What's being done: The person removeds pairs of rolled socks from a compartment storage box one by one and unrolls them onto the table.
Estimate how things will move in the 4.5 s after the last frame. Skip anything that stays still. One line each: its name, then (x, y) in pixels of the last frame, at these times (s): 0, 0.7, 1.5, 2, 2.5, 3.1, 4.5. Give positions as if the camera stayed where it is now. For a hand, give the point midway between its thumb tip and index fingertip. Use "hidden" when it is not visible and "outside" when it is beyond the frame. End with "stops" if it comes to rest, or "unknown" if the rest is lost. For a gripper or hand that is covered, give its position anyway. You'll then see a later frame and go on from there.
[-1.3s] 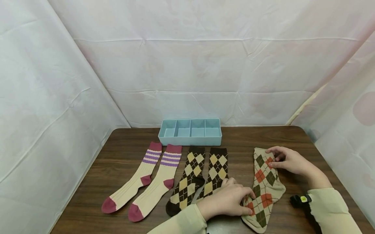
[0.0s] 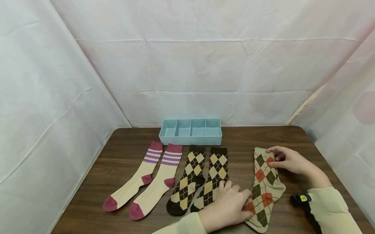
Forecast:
beige argyle sock with orange and green diamonds: (265, 189) (265, 189) (267, 189) (257, 182) (242, 182) (245, 188) (244, 187)
left hand: (254, 208) (257, 216) (260, 214) (249, 204) (233, 203) (235, 210) (223, 198)
right hand: (268, 158) (267, 158) (271, 158) (264, 148) (248, 150) (249, 157) (251, 157)

